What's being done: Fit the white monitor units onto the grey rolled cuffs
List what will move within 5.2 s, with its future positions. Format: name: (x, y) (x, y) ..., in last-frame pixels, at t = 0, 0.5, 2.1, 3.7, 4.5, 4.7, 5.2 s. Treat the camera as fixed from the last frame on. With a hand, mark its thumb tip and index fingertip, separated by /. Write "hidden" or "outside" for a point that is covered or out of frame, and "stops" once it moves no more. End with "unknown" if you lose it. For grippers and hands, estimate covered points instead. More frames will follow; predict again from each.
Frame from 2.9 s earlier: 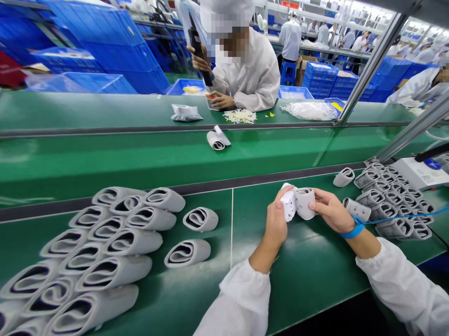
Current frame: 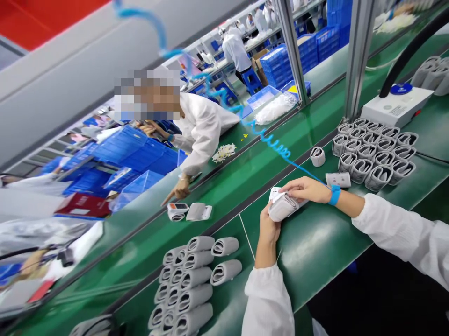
white monitor unit: (277, 198) (282, 195) (240, 183) (227, 148) stops
grey rolled cuff: (283, 207) (290, 203) (245, 191) (231, 155) stops
white monitor unit: hidden hidden (275, 198) (260, 203) stops
grey rolled cuff: (225, 246) (225, 246) (225, 246) (278, 191) (274, 198) stops
left hand: (285, 206)/(282, 198) (289, 208)/(285, 199) (267, 202)/(253, 191) (277, 203)/(260, 194) (270, 201)/(259, 194) unknown
right hand: (285, 197)/(278, 193) (291, 204)/(281, 195) (254, 174)/(255, 171) (273, 180)/(270, 185) (271, 194)/(267, 195) stops

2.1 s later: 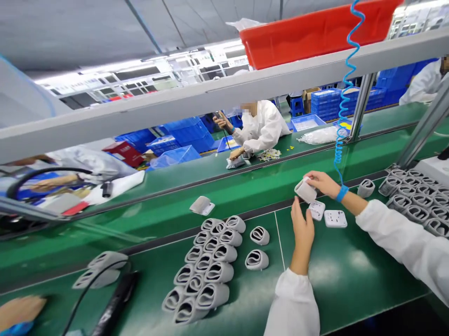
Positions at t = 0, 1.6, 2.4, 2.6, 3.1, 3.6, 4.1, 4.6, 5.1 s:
white monitor unit: (304, 184) (326, 155) stops
grey rolled cuff: (306, 192) (326, 160) stops
white monitor unit: (316, 210) (307, 208) (304, 208) (306, 207) (313, 205) (317, 205) (321, 205) (313, 201) (319, 200)
grey rolled cuff: (260, 235) (318, 205) (315, 208) (316, 207) (318, 207) (319, 207) (319, 208) (317, 205) (321, 208)
left hand: (309, 210)/(297, 196) (319, 214)/(305, 201) (311, 211)/(301, 201) unknown
right hand: (304, 182)/(303, 180) (317, 193)/(312, 197) (316, 204)/(309, 204) (316, 204)/(310, 205) (318, 203)/(311, 203) (319, 205)/(311, 204) (316, 207)/(312, 205) (314, 214)/(307, 201) (317, 219)/(306, 208)

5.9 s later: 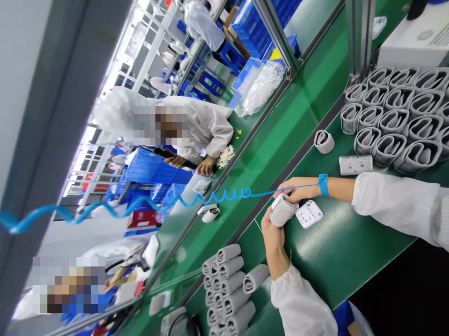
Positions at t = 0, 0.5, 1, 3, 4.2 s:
white monitor unit: (278, 203) (277, 206) (244, 239) (205, 197) (205, 197)
grey rolled cuff: (283, 212) (283, 214) (253, 242) (212, 202) (212, 202)
white monitor unit: (309, 214) (309, 214) (309, 214) (297, 209) (277, 209)
grey rolled cuff: (256, 278) (256, 278) (256, 278) hidden (280, 187)
left hand: (284, 209)/(280, 199) (290, 206)/(283, 198) outside (307, 207)/(303, 196) (264, 214)/(265, 197)
right hand: (286, 207)/(275, 200) (289, 204)/(277, 199) (279, 198)/(275, 194) unknown

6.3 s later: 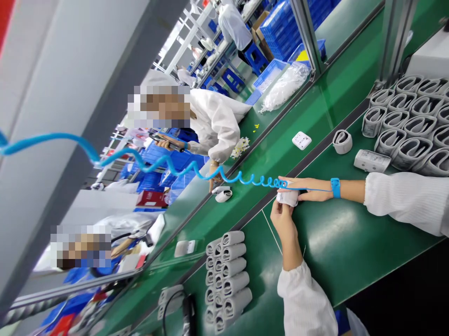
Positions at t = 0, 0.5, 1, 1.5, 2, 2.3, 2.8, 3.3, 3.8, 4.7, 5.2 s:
white monitor unit: (286, 190) (286, 195) (288, 196) (290, 195) (285, 194) (273, 189) (258, 148) (253, 139) (218, 171) stops
grey rolled cuff: (288, 197) (291, 202) (293, 203) (295, 203) (291, 201) (281, 192) (264, 153) (257, 140) (223, 175) stops
white monitor unit: (302, 140) (302, 140) (302, 140) (302, 140) (302, 140) (302, 140) (255, 179) (255, 180) (268, 183) (308, 203) (309, 203)
grey rolled cuff: (342, 142) (342, 142) (342, 142) (342, 142) (342, 142) (342, 142) (342, 142) (342, 142) (342, 142) (323, 153) (306, 179)
left hand: (298, 194)/(285, 187) (283, 215)/(266, 200) (296, 205)/(284, 191) (296, 205)/(288, 193) (291, 199)/(285, 191) (282, 191)/(277, 185) (273, 180)/(257, 170) (274, 180)/(262, 169) (278, 183)/(264, 169) (292, 186)/(299, 177) (314, 198)/(298, 183)
right hand: (298, 200)/(278, 192) (289, 190)/(281, 188) (292, 196)/(284, 191) (299, 201)/(287, 194) (290, 191)/(285, 188) (285, 190)/(286, 185) (270, 142)/(268, 141) (263, 136)/(255, 133) (286, 164)/(273, 158) (327, 157)/(311, 143) (306, 187)/(295, 166)

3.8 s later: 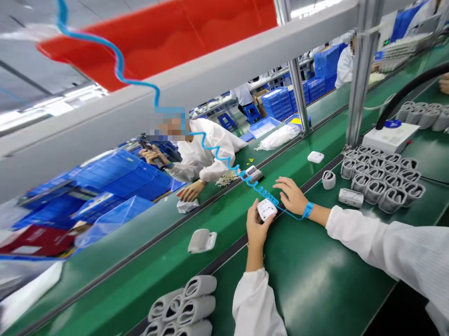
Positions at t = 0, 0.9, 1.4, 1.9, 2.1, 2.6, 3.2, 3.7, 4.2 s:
white monitor unit: (267, 209) (302, 232) (303, 233) (293, 225) (289, 226) (280, 226) (284, 230) (286, 231) (283, 227)
grey rolled cuff: (328, 179) (314, 186) (302, 207) (297, 208) (296, 210) (295, 217) (294, 221) (293, 223) (290, 220)
left hand: (273, 212)/(259, 199) (288, 214)/(293, 207) (309, 226)/(293, 212) (302, 232)/(280, 209) (297, 229)/(277, 209) (269, 224)/(270, 214) (274, 226)/(279, 209) (277, 231)/(279, 210) (281, 226)/(272, 212)
right hand: (282, 194)/(271, 188) (317, 191)/(304, 178) (302, 214)/(291, 196) (299, 205)/(292, 205) (298, 206)/(292, 208) (297, 216)/(288, 212) (294, 222)/(287, 216) (294, 229)/(291, 218) (293, 228)/(287, 212)

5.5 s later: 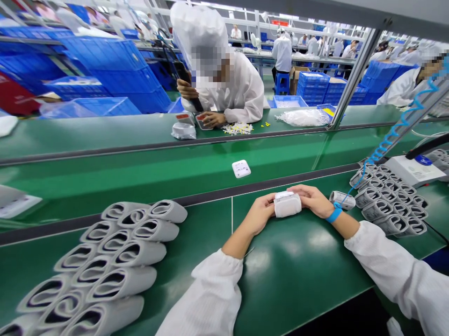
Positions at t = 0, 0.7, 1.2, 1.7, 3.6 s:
white monitor unit: (284, 196) (288, 201) (287, 195) (287, 191) (261, 188)
grey rolled cuff: (288, 206) (290, 213) (286, 207) (286, 201) (270, 197)
white monitor unit: (241, 169) (241, 169) (220, 170) hidden hidden
left hand: (287, 206)/(289, 196) (289, 212)/(292, 202) (236, 179)/(230, 170) unknown
right hand: (293, 198)/(286, 191) (291, 213)/(283, 199) (289, 206)/(284, 195) (291, 199)/(285, 191) (275, 185)/(271, 183)

